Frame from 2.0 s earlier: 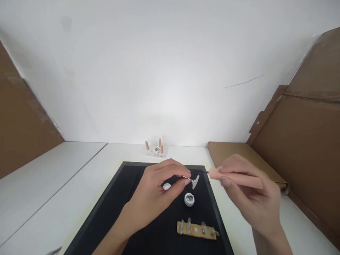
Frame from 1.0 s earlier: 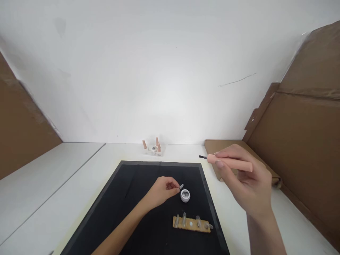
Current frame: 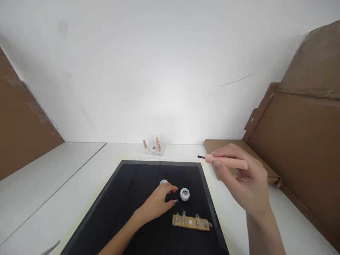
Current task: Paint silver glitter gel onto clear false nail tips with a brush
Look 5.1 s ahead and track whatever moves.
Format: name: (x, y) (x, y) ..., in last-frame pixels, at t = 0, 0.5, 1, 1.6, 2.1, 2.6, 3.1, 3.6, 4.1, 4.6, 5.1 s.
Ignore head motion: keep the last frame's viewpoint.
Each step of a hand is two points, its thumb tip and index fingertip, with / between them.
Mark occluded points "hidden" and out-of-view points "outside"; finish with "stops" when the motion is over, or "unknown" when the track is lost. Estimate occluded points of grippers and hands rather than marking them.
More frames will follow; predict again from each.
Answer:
peach-handled nail brush: (224, 161) (232, 163) (239, 165) (208, 179) (202, 180) (202, 182) (206, 178) (198, 182) (198, 177) (206, 175) (210, 159)
small white jar of silver glitter gel: (184, 194) (186, 194) (185, 161) (172, 158) (172, 157) (170, 155) (164, 151) (166, 148) (164, 146) (152, 132) (172, 153)
left hand: (172, 203)/(179, 191) (186, 202)/(189, 185) (184, 167)/(184, 154) (167, 167)/(174, 163) (165, 167)/(173, 174) (165, 168)/(171, 176) (164, 166)/(173, 170) (166, 165)/(173, 173) (167, 164)/(174, 176) (164, 164)/(172, 164) (179, 165)/(178, 148)
right hand: (215, 161)/(212, 167) (222, 162)/(219, 167) (227, 164)/(224, 166) (199, 177)/(191, 173) (196, 177)/(185, 176) (194, 181)/(186, 181) (196, 176)/(189, 172) (194, 175)/(184, 170) (193, 173)/(182, 170) (197, 175)/(187, 169) (203, 157)/(201, 165)

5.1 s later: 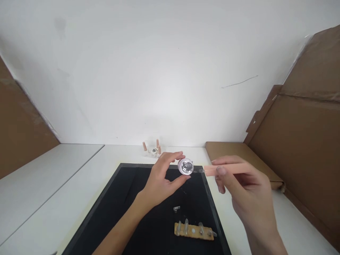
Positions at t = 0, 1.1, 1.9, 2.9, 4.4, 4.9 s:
peach-handled nail brush: (224, 169) (236, 170) (243, 172) (249, 175) (229, 197) (230, 198)
clear false nail tip on metal stand: (176, 209) (176, 209) (176, 209) (192, 176) (181, 180) (183, 178)
small white jar of silver glitter gel: (185, 166) (190, 194) stops
left hand: (185, 173)/(184, 154) (193, 203)/(195, 183) (172, 217)/(174, 209) (198, 182)/(192, 182) (183, 181)/(182, 190) (185, 181)/(183, 189)
right hand: (216, 167)/(214, 177) (228, 167)/(227, 178) (234, 168)/(233, 179) (239, 173)/(233, 176) (218, 196)/(205, 189) (215, 192)/(206, 191)

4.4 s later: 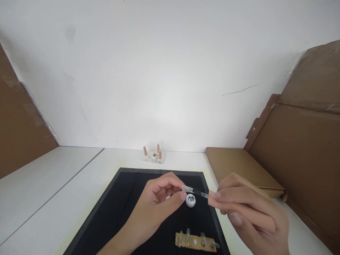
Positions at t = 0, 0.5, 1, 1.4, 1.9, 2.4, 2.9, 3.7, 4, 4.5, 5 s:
peach-handled nail brush: (235, 209) (235, 209) (233, 210) (237, 209) (236, 210) (238, 211) (234, 212) (227, 209) (233, 213) stops
clear false nail tip on metal stand: (187, 189) (189, 188) (189, 188) (189, 187) (189, 189) (189, 189) (190, 190) stops
left hand: (188, 190)/(187, 199) (190, 190)/(189, 199) (191, 192)/(193, 199) (188, 189)/(190, 196) (189, 190)/(190, 197) (188, 190)/(188, 198) (189, 190)/(190, 196) (192, 194)/(193, 199) (191, 195)/(193, 196) (191, 197)/(195, 199) (191, 194)/(194, 197)
right hand: (225, 208)/(212, 200) (221, 203)/(213, 202) (223, 201)/(212, 204) (224, 200)/(215, 205) (222, 201)/(214, 207) (223, 203)/(214, 206) (220, 206)/(209, 204) (220, 203)/(207, 202) (224, 204)/(211, 206) (224, 203)/(212, 208) (222, 203)/(213, 209)

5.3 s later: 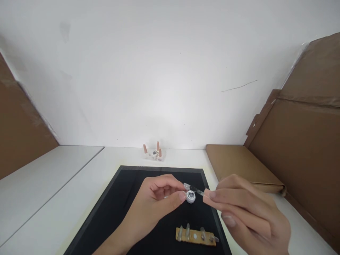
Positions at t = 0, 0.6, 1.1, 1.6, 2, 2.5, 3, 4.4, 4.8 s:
peach-handled nail brush: (232, 210) (234, 211) (239, 210) (228, 200) (226, 200) (223, 205) (223, 203) (228, 212) (225, 207)
clear false nail tip on metal stand: (188, 187) (188, 188) (183, 185) (180, 183) (181, 183) (184, 186) (183, 188) (181, 188) (183, 192)
left hand: (188, 192)/(191, 194) (187, 193)/(189, 197) (183, 184)/(188, 192) (182, 180)/(187, 191) (181, 179)/(181, 190) (189, 185)/(185, 193) (186, 184)/(185, 195) (182, 180)/(183, 190) (181, 182)/(183, 194)
right hand: (219, 204)/(208, 201) (220, 201)/(209, 204) (230, 207)/(213, 201) (219, 207)/(205, 194) (215, 205)/(203, 192) (216, 212)/(199, 198) (212, 203)/(201, 197) (220, 215)/(202, 206) (214, 201)/(201, 201)

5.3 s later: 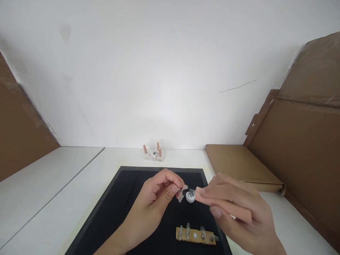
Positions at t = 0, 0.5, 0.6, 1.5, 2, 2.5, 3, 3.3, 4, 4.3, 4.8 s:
peach-handled nail brush: (219, 203) (220, 204) (221, 198) (221, 196) (225, 201) (225, 208) (223, 208) (226, 211) (226, 207) (223, 197) (224, 203)
left hand: (180, 181)/(181, 192) (179, 181)/(180, 194) (179, 183)/(179, 195) (178, 183)/(180, 196) (178, 182)/(180, 196) (178, 181)/(180, 193) (177, 181)/(180, 195) (175, 183)/(179, 198) stops
right hand: (210, 199)/(196, 198) (210, 202)/(198, 200) (211, 196)/(200, 193) (211, 197)/(201, 193) (212, 199)/(204, 196) (211, 205)/(203, 201) (210, 207)/(201, 203) (211, 207)/(202, 204) (211, 206)/(200, 204) (212, 199)/(201, 196) (211, 205)/(200, 200)

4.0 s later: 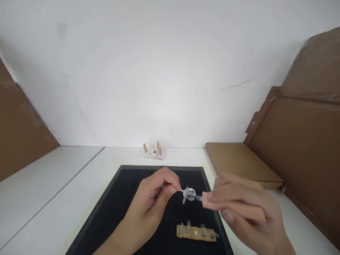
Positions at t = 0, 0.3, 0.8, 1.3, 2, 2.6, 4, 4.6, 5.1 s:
peach-handled nail brush: (229, 205) (225, 196) (227, 201) (228, 211) (228, 197) (218, 199) (231, 172) (225, 186) (224, 198)
clear false nail tip on metal stand: (184, 194) (185, 197) (186, 196) (185, 193) (184, 192) (184, 185) (174, 168) (181, 177) (187, 181)
left hand: (174, 181)/(178, 197) (174, 183)/(178, 198) (174, 182)/(179, 197) (178, 180)/(181, 192) (184, 183)/(183, 194) (188, 179)/(185, 188) (172, 167)/(176, 169) (183, 179)/(183, 183) (190, 184)/(187, 186)
right hand: (213, 205)/(202, 202) (214, 197)/(203, 194) (213, 203)/(202, 199) (214, 211)/(203, 207) (219, 201)/(205, 195) (209, 198)/(200, 194) (235, 159)/(220, 167) (213, 177)/(209, 187) (208, 191)/(204, 191)

